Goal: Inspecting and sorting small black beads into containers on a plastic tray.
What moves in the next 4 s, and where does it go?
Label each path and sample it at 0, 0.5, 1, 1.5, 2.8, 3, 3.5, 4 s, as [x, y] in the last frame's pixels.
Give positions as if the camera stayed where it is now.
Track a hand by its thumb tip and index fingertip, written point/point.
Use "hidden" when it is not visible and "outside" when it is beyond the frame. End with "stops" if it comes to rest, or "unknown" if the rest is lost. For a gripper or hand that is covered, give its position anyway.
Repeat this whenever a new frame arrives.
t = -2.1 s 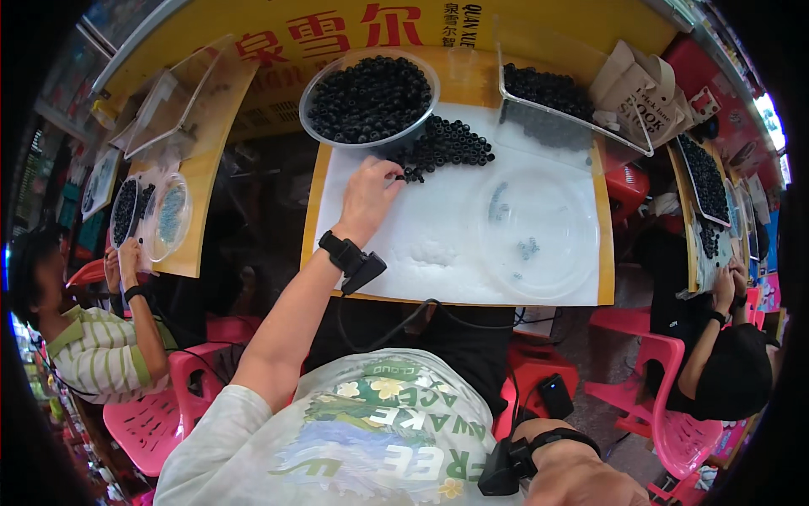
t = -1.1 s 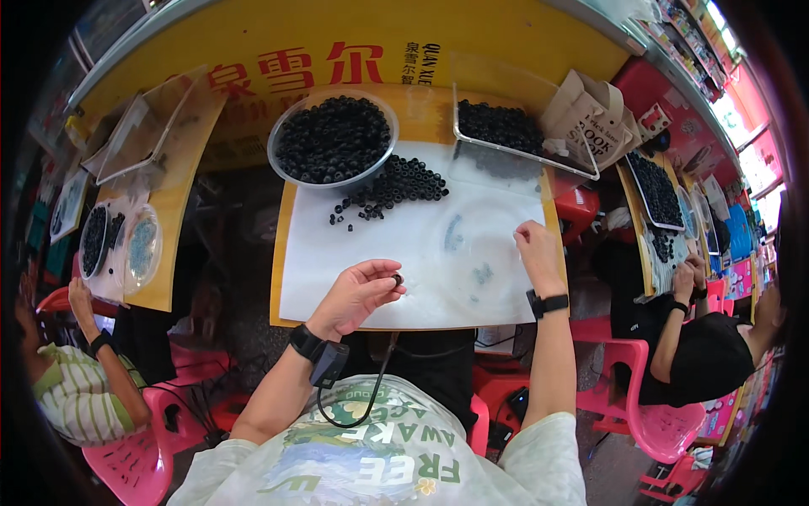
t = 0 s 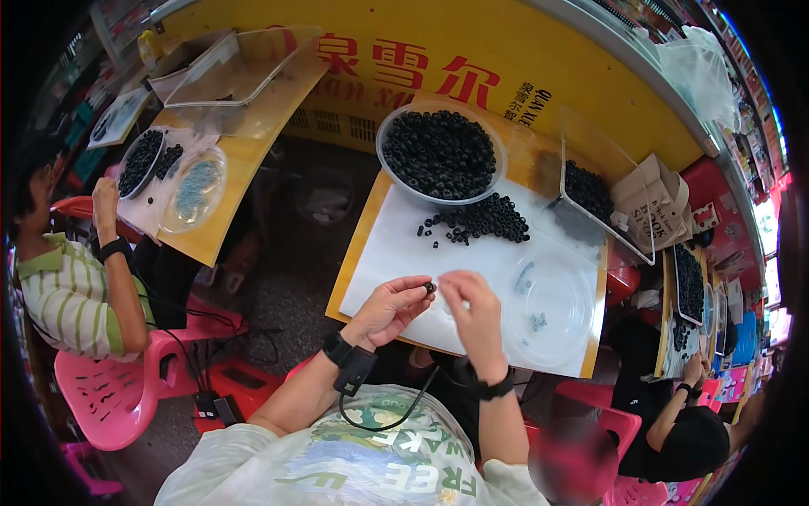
black ring-shaped bead: [430, 287] [414, 277] [444, 286] [448, 295] hidden hidden hidden hidden
small black insert ring: hidden [437, 251] [452, 293] [450, 298] hidden hidden hidden hidden
tiny pale blue disc: hidden hidden hidden hidden hidden [540, 317] [550, 324] [560, 320]
left hand: [421, 291]/[428, 280] [406, 280]/[411, 270] [434, 288]/[441, 277] [439, 295]/[448, 284] [444, 300]/[456, 301] [466, 303]/[476, 304] [544, 328]/[547, 320] [561, 319]/[560, 315]
right hand: [444, 288]/[446, 278] [440, 256]/[442, 250] [451, 300]/[457, 291] [448, 307]/[457, 299] [564, 297]/[564, 290] [546, 324]/[547, 317] [553, 331]/[554, 326] [560, 324]/[555, 318]

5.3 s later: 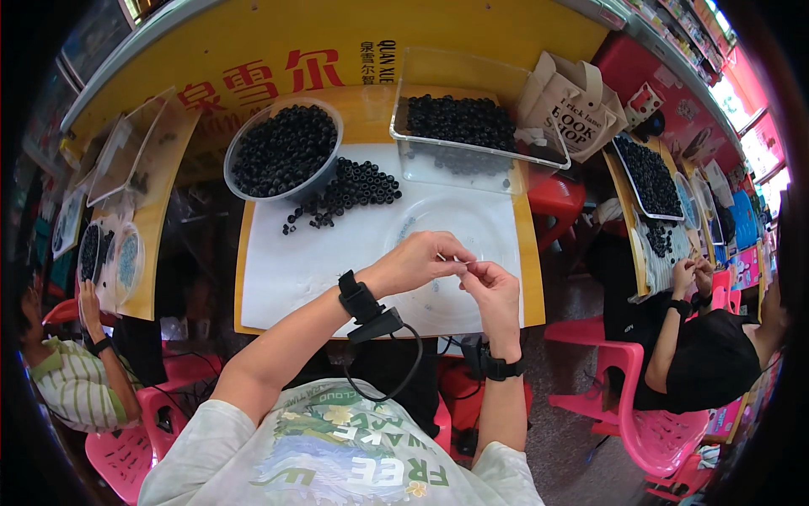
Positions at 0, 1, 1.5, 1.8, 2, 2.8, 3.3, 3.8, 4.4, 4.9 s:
tiny pale blue disc: [469, 263] [476, 267] [480, 274] [475, 271] [480, 275] [478, 270] [494, 265] [480, 271] [465, 282] [471, 280]
left hand: [461, 268]/[470, 258] [471, 266]/[470, 265] [476, 262]/[477, 265] [473, 262]/[474, 262] [476, 270]/[477, 267] [476, 260]/[474, 265] [469, 257]/[467, 262] [463, 260]/[468, 251] [461, 283]/[463, 281] [460, 268]/[461, 269]
right hand: [463, 273]/[464, 270] [476, 275]/[481, 265] [488, 273]/[485, 267] [484, 273]/[482, 268] [487, 273]/[485, 268] [478, 274]/[484, 270] [492, 272]/[496, 263] [485, 274]/[485, 264] [467, 288]/[469, 281] [475, 285]/[476, 278]

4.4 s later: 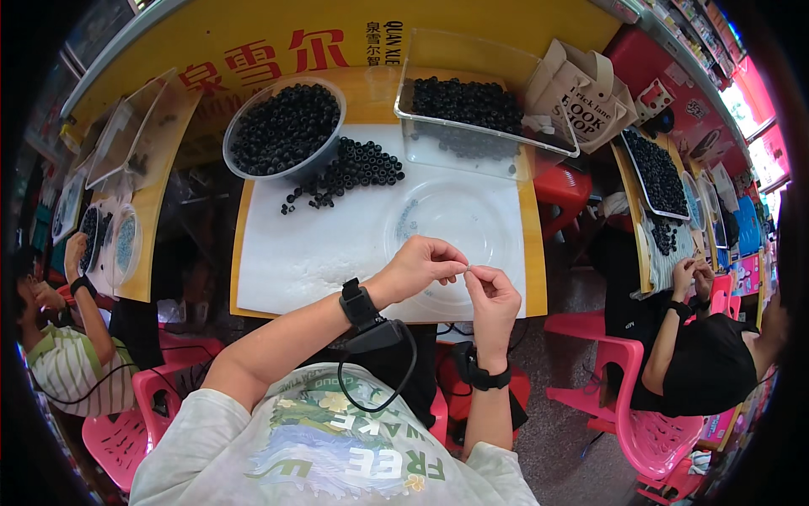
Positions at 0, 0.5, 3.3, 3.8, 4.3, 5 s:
tiny pale blue disc: [468, 268] [473, 267] [489, 273] [415, 277] [322, 262] hidden
black ring-shaped bead: hidden hidden [342, 193] [357, 207] [324, 266] [308, 268]
left hand: [463, 269]/[465, 267] [463, 254]/[464, 255] [338, 201]/[342, 194] [355, 217]/[359, 206] [314, 268]/[323, 257] [302, 272]/[310, 261]
right hand: [469, 275]/[471, 268] [477, 272]/[479, 265] [491, 278]/[494, 268] [421, 283]/[419, 267] [330, 265]/[328, 253] [313, 272]/[309, 261]

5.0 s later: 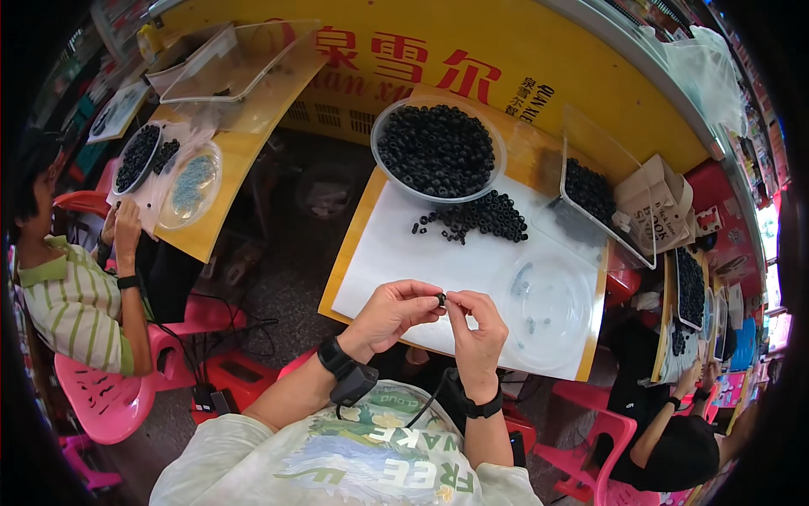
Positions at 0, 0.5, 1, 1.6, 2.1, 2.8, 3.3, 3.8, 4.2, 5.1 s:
black ring-shaped bead: [441, 299] [427, 282] [421, 280] [443, 295] [441, 296] [440, 314] [453, 319] hidden hidden hidden
small black insert ring: hidden [467, 244] [461, 269] [452, 296] [445, 298] hidden hidden hidden hidden hidden
black ring-shaped bead: hidden hidden hidden hidden hidden hidden hidden hidden [468, 235] [459, 301]
left hand: [430, 299]/[438, 290] [418, 284]/[423, 276] [411, 281]/[417, 273] [432, 294]/[439, 287] [431, 293]/[438, 286] [436, 311]/[447, 292] [437, 311]/[447, 300] [459, 237]/[458, 230] [467, 243]/[470, 231] [452, 301]/[462, 295]
right hand: [449, 305]/[451, 295] [471, 252]/[473, 246] [463, 275]/[463, 263] [452, 304]/[455, 290] [446, 307]/[449, 294] [439, 325]/[445, 308] [459, 328]/[463, 311] [624, 237]/[640, 216] [550, 325]/[552, 317] [566, 293]/[568, 286]

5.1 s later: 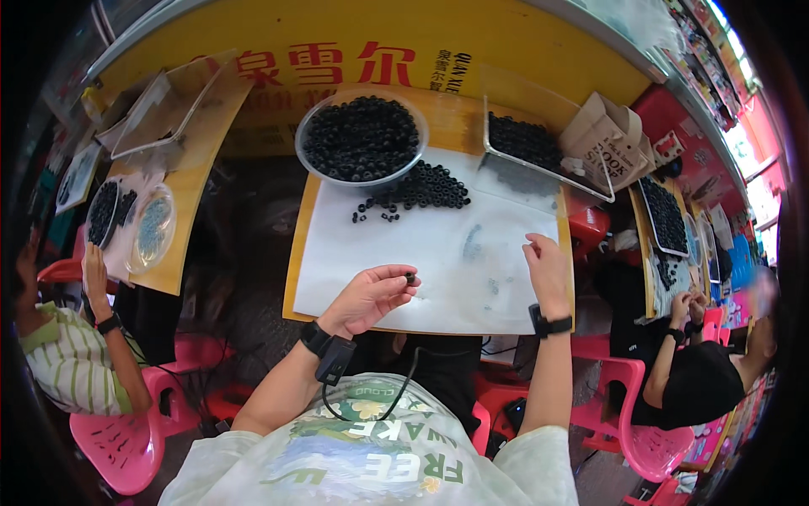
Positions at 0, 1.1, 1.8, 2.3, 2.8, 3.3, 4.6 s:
black ring-shaped bead: [410, 277] [381, 272] [377, 270] [398, 278] [402, 280] [401, 302] hidden
small black insert ring: hidden hidden [413, 248] [410, 280] [406, 283] hidden hidden
left hand: [402, 278]/[413, 270] [374, 278]/[379, 267] [368, 276]/[372, 263] [389, 282]/[394, 270] [393, 284]/[400, 271] [393, 301]/[406, 277] [388, 210]/[393, 209]
right hand: [525, 247]/[526, 239] [399, 260]/[399, 248] [411, 255]/[412, 248] [413, 287]/[414, 275] [407, 292]/[414, 283] [400, 314]/[401, 291] [522, 278]/[522, 274]

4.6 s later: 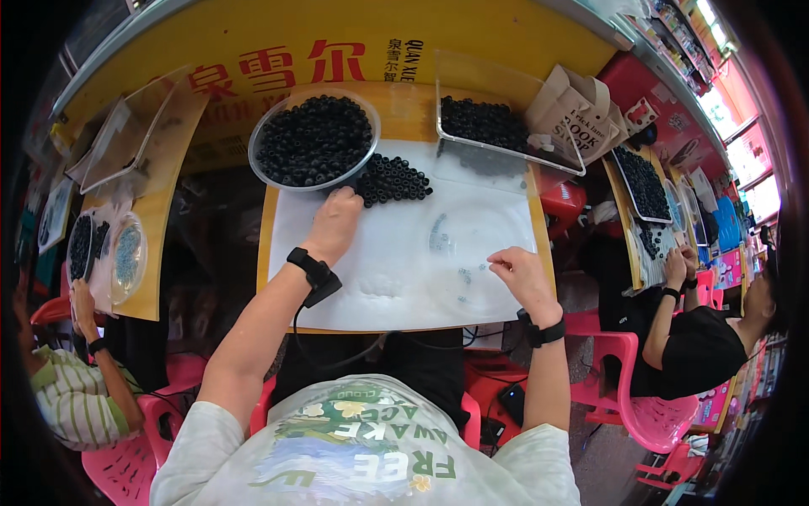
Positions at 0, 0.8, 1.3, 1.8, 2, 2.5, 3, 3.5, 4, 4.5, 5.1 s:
black ring-shaped bead: hidden [400, 274] [378, 278] [376, 282] [373, 280] [347, 268] [340, 265] [355, 270] [357, 277] [368, 302] hidden
small black insert ring: hidden hidden hidden hidden hidden [356, 218] [362, 245] [360, 271] hidden hidden hidden
left hand: [350, 209]/[356, 207] [388, 273]/[398, 265] [366, 278]/[375, 268] [366, 283]/[375, 273] [363, 282]/[371, 271] [335, 273]/[342, 263] [330, 271]/[336, 259] [346, 274]/[350, 263] [349, 277]/[355, 268] [358, 301]/[367, 281] [319, 205]/[314, 203]
right hand: [496, 264]/[495, 259] [452, 266]/[453, 260] [395, 282]/[394, 271] [387, 286]/[386, 275] [378, 287]/[377, 273] [361, 226]/[365, 217] [365, 248]/[363, 238] [365, 278]/[366, 268] [364, 288]/[366, 274] [366, 311]/[360, 291] [527, 143]/[545, 114]

